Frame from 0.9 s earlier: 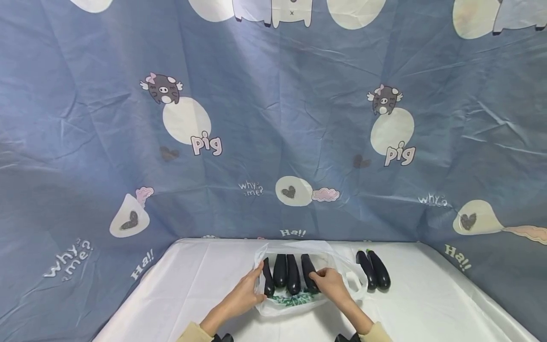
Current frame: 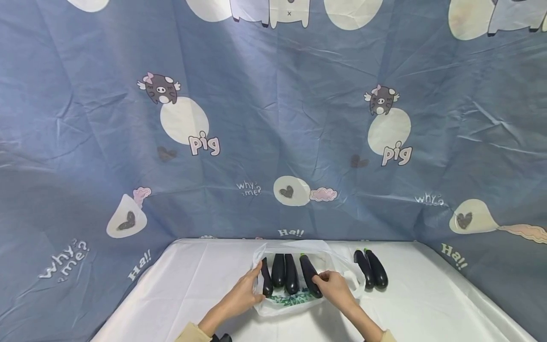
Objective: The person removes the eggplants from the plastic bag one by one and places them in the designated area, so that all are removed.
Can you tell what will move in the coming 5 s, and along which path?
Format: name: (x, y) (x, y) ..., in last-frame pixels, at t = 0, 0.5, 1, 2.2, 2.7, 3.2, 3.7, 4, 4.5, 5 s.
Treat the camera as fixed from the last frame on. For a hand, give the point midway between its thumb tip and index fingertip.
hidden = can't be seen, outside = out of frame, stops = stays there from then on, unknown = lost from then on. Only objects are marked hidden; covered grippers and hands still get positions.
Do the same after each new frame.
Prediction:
dark purple eggplant: (309, 276) (310, 275) (316, 274) (341, 263) (357, 257) (374, 256) (385, 259) (389, 263) (391, 269) (392, 271)
right hand: (310, 278) (311, 278) (317, 276) (344, 264) (359, 260) (377, 258) (386, 258) (391, 262) (394, 270) (395, 275)

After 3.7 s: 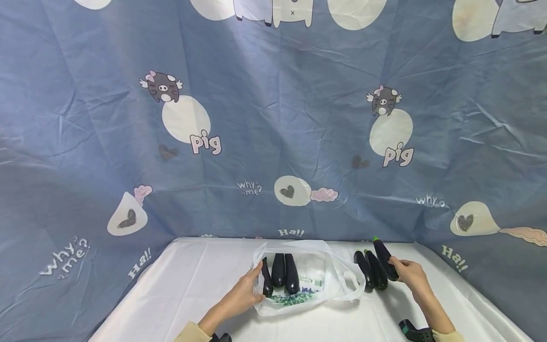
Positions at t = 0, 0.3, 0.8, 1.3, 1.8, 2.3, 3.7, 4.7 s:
dark purple eggplant: (385, 260) (389, 264) (392, 270) stops
right hand: (386, 259) (391, 263) (394, 271) (395, 276) (396, 279) (398, 277) (384, 257) (359, 256)

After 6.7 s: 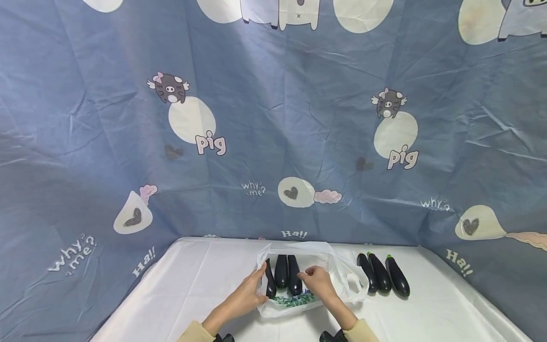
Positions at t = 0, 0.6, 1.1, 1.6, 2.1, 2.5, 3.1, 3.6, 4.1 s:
dark purple eggplant: (294, 275) (294, 275) (294, 274) (299, 275) (301, 274) (305, 275) (304, 280) (308, 283) (315, 283)
right hand: (297, 273) (290, 278) (291, 279) (295, 278) (298, 278) (302, 278) (303, 284) (307, 288) (316, 287)

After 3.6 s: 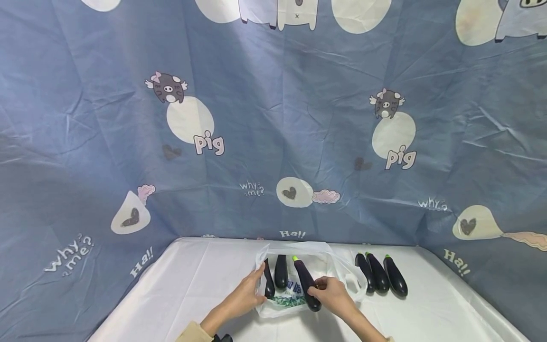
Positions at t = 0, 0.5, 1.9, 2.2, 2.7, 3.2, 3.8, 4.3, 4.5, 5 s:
dark purple eggplant: (306, 283) (314, 283) (352, 257) (361, 255) (377, 255) (391, 258) (403, 264) (408, 270) (409, 272) (410, 276)
right hand: (306, 288) (314, 287) (353, 263) (362, 260) (378, 258) (391, 261) (404, 267) (410, 274) (411, 278) (414, 283)

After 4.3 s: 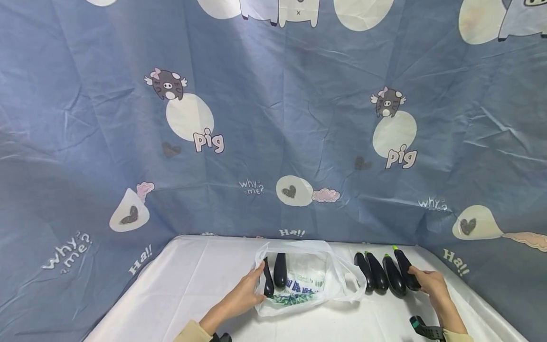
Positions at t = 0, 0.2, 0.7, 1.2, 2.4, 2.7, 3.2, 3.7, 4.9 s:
right hand: (409, 274) (410, 277) (413, 283) (414, 284) (411, 269) (408, 264) (394, 257) (381, 254) (341, 265)

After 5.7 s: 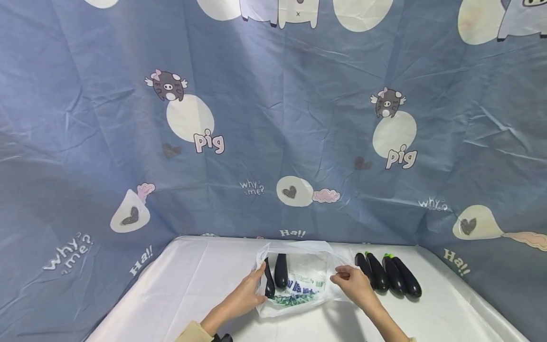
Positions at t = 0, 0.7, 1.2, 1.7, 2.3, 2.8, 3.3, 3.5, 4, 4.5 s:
right hand: (328, 273) (313, 272) (299, 273) (289, 273) (282, 273) (276, 275) (275, 278) (276, 279) (279, 281) (284, 281)

